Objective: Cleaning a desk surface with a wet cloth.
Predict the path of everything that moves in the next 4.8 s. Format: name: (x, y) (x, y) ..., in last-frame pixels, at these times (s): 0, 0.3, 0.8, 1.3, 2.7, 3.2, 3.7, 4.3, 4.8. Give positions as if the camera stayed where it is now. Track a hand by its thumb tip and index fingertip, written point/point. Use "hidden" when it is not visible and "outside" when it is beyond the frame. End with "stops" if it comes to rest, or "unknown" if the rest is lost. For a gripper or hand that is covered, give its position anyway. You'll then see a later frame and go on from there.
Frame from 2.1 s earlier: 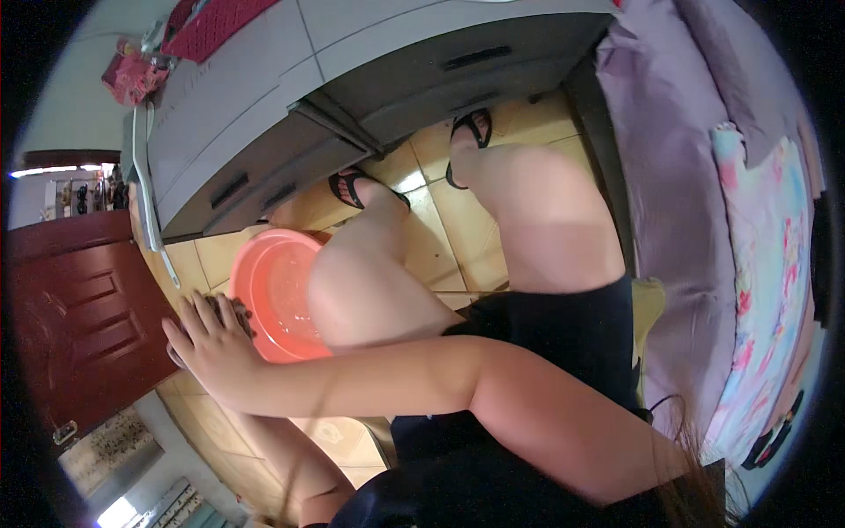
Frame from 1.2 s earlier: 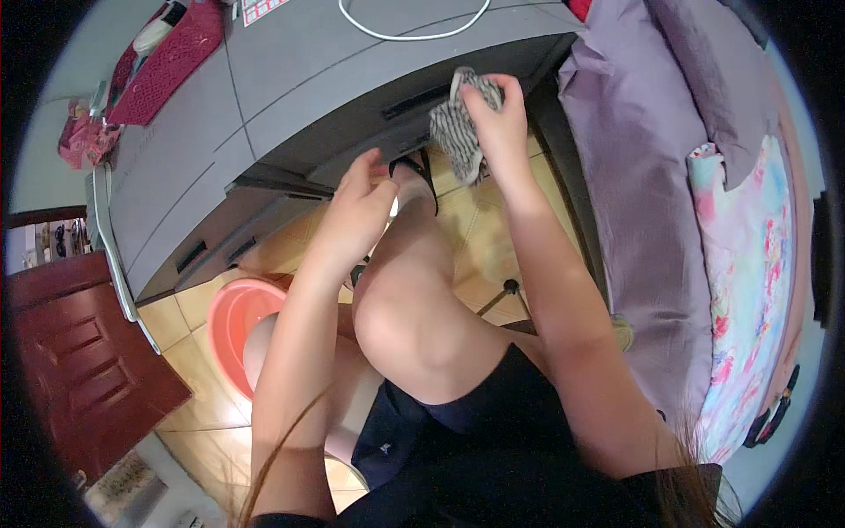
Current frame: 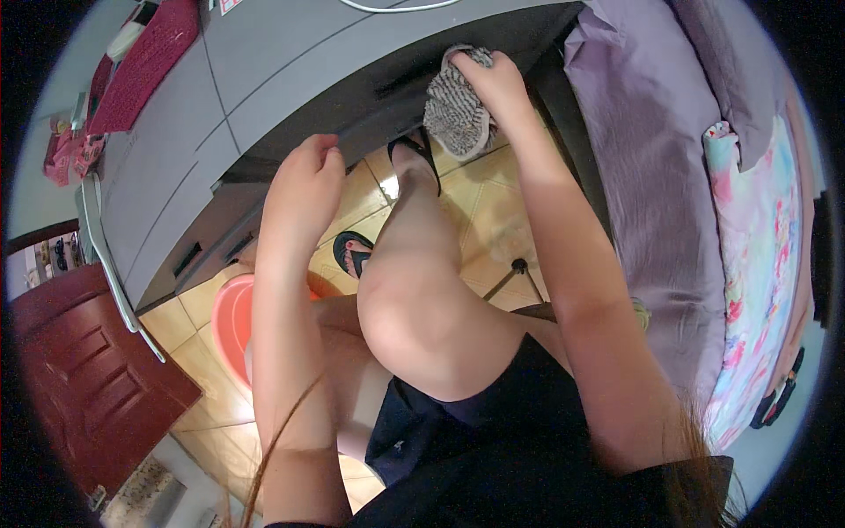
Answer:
gray striped cloth: (457, 106) (450, 95) (480, 146) (542, 127) (550, 113) (461, 147) (469, 132) (413, 169) (529, 155)
dark gray drawer with black handle: (409, 82) (410, 80) (436, 128) (439, 129) (448, 127) (437, 133) (439, 130) (433, 129) (434, 116)
left hand: (331, 149)/(328, 141) (320, 138)/(326, 138) (377, 143)/(368, 122) (372, 144)/(365, 117) (346, 154)/(334, 141) (354, 148)/(334, 142) (353, 143)/(336, 140) (353, 146)/(337, 138) (358, 164)/(361, 148)
right hand: (458, 54)/(478, 54) (445, 53)/(440, 59) (482, 107)/(476, 105) (554, 80)/(576, 67) (552, 87)/(567, 74) (453, 131)/(467, 122) (458, 130)/(472, 119) (412, 155)/(429, 143) (539, 122)/(554, 117)

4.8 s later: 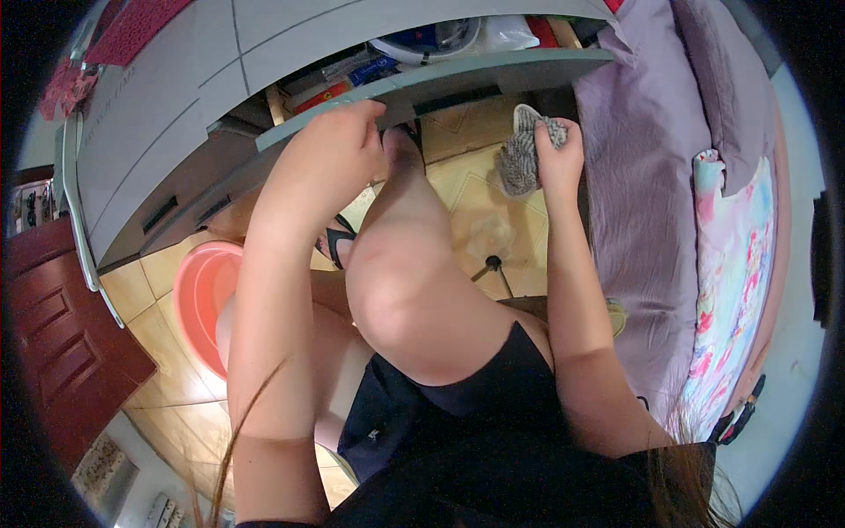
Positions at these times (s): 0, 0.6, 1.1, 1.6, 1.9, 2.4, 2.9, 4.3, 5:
gray striped cloth: (524, 152) (489, 145) (447, 121) (423, 129) (400, 134) (394, 130) (458, 110) (459, 114) (497, 111)
dark gray drawer with black handle: (449, 95) (435, 57) stops
left hand: (369, 127)/(371, 114) (364, 108)/(354, 62) (364, 165)/(358, 168) (364, 175)/(366, 176) (356, 190)/(358, 189) (361, 188)/(361, 187) (352, 182)/(346, 193) (362, 183)/(350, 205) (382, 160)/(368, 167)
right hand: (539, 122)/(552, 120) (494, 127)/(515, 123) (452, 99)/(458, 97) (450, 92)/(457, 92) (407, 100)/(421, 108) (400, 95)/(415, 107) (475, 84)/(474, 98) (455, 91)/(460, 105) (497, 103)/(505, 100)

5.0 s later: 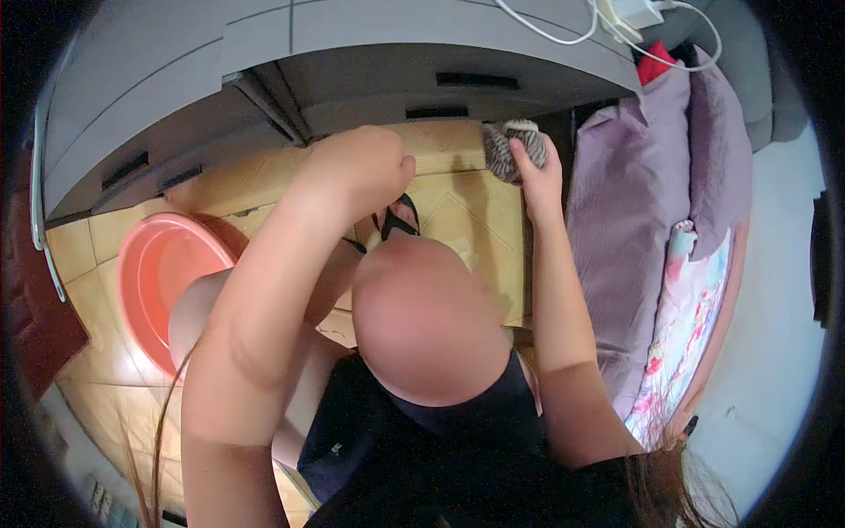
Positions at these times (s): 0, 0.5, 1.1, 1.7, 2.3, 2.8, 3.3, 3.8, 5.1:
gray striped cloth: (510, 149) (534, 204) (504, 184) (509, 180) (534, 173) (529, 180) (487, 195) (483, 195) (479, 184)
left hand: (402, 172)/(381, 174) (485, 205)/(496, 168) (462, 175)/(465, 148) (461, 156)/(456, 140) (434, 126)/(426, 114) (386, 89)/(402, 75) (483, 160)/(500, 162) (496, 155)/(485, 129) (438, 184)/(487, 167)
right hand: (514, 142)/(518, 140) (528, 214)/(548, 180) (556, 186)/(548, 168) (586, 177)/(575, 161) (650, 193)/(625, 174) (664, 240)/(630, 216) (531, 186)/(519, 174) (516, 177)/(506, 174) (517, 190)/(511, 175)

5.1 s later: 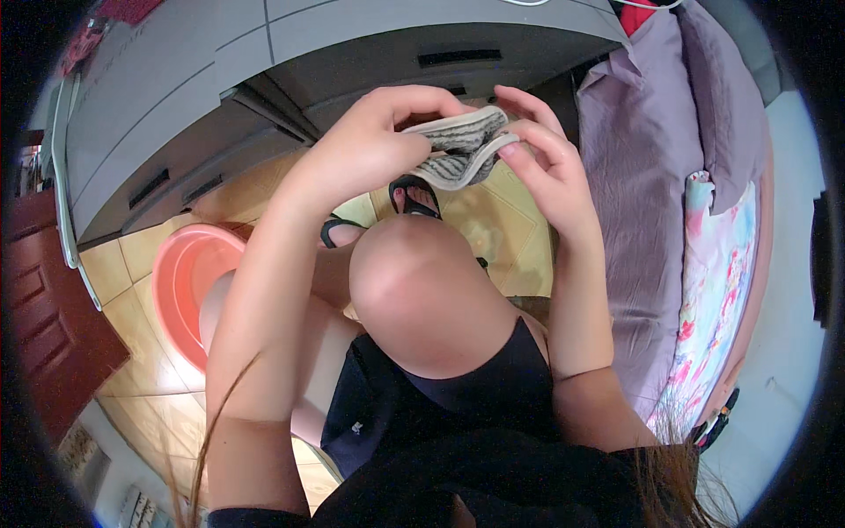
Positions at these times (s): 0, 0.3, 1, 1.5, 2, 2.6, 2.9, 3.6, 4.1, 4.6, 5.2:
gray striped cloth: (459, 148) (466, 144) (484, 141) (599, 208) (499, 165) (467, 132) (468, 152) (474, 148) (433, 132) (454, 154) (365, 140)
dark gray drawer with black handle: (442, 92) (442, 92) (442, 92) (442, 92) (442, 92) (442, 92) (442, 92) (442, 92) (436, 95) (437, 113) (441, 111)
left hand: (416, 153)/(464, 130) (414, 154)/(466, 128) (410, 136)/(456, 109) (507, 205)/(523, 162) (488, 103)/(504, 124) (443, 118)/(435, 127) (431, 122)/(416, 122) (451, 180)/(456, 162) (305, 155)/(299, 152) (317, 167)/(307, 132) (313, 176)/(307, 128)
right hand: (500, 149)/(493, 136) (512, 137)/(502, 129) (542, 139)/(548, 124) (719, 215)/(707, 158) (548, 119)/(515, 117) (514, 144)/(508, 114) (506, 168)/(512, 145) (477, 130)/(482, 109) (430, 139)/(433, 99) (459, 137)/(474, 110) (366, 128)/(371, 110)

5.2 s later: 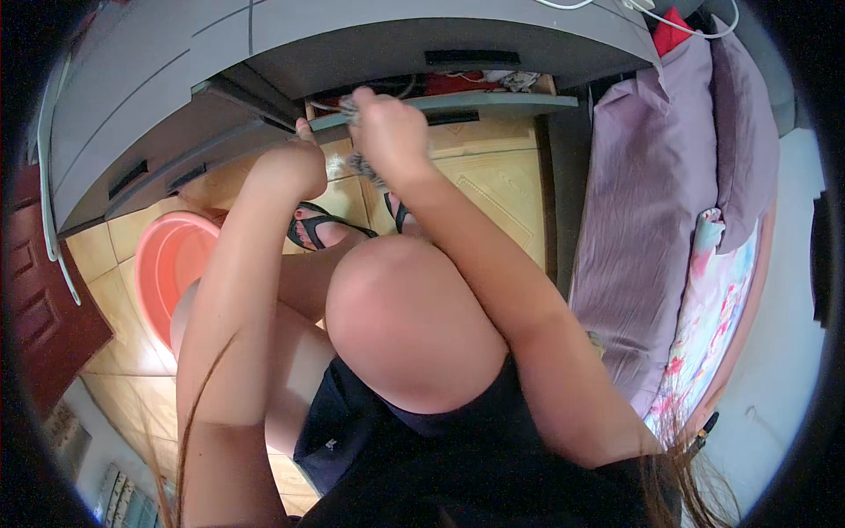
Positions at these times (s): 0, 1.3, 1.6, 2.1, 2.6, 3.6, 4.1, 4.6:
gray striped cloth: (359, 139) (477, 130) (366, 138) (369, 130) (346, 174) (101, 227) (161, 280) (160, 211)
dark gray drawer with black handle: (445, 115) (445, 118) (447, 116) (427, 102) stops
left hand: (299, 174)/(297, 120) (298, 168)/(299, 119) (298, 161)/(299, 125) (292, 203)/(281, 215) (302, 214)/(303, 218) (94, 316)/(71, 284) (142, 271)/(151, 258) (137, 189)/(151, 192)
right hand: (361, 125)/(369, 105) (480, 102)/(492, 88) (361, 125)/(370, 106) (363, 123)/(370, 93) (339, 171)/(336, 145) (122, 196)/(122, 145) (138, 267)/(148, 239) (172, 265)/(197, 245)

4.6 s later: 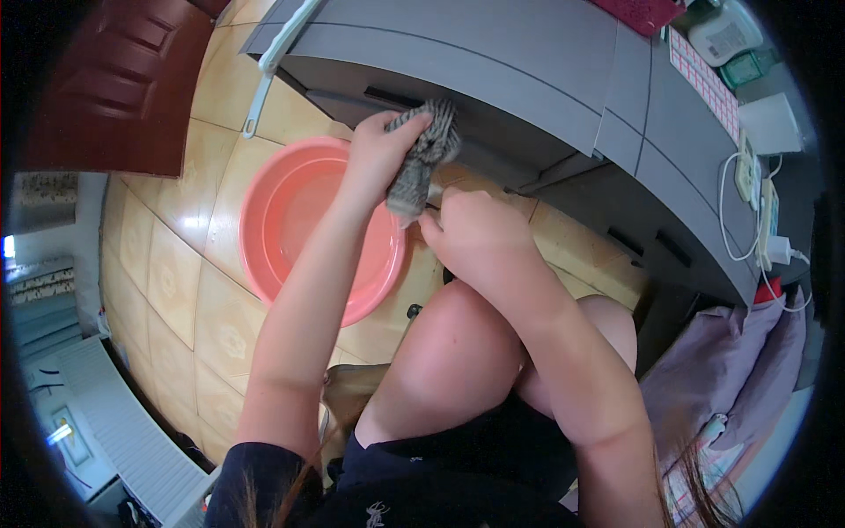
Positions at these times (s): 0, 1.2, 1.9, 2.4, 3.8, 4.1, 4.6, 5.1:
gray striped cloth: (422, 154) (373, 124) (443, 184) (416, 178) (384, 142) (400, 146) (390, 146) (348, 132)
left hand: (425, 118)/(422, 130) (360, 87)/(349, 97) (440, 159)/(426, 173) (407, 198)/(397, 178) (378, 138)/(377, 135) (405, 137)/(402, 144) (401, 139)/(393, 140) (349, 124)/(342, 123)
right hand: (426, 215)/(452, 219) (407, 231)/(430, 233) (430, 244)/(445, 248) (440, 217)/(451, 208) (438, 236)/(433, 239) (443, 232)/(445, 237) (441, 229)/(440, 238) (463, 249)/(455, 249)

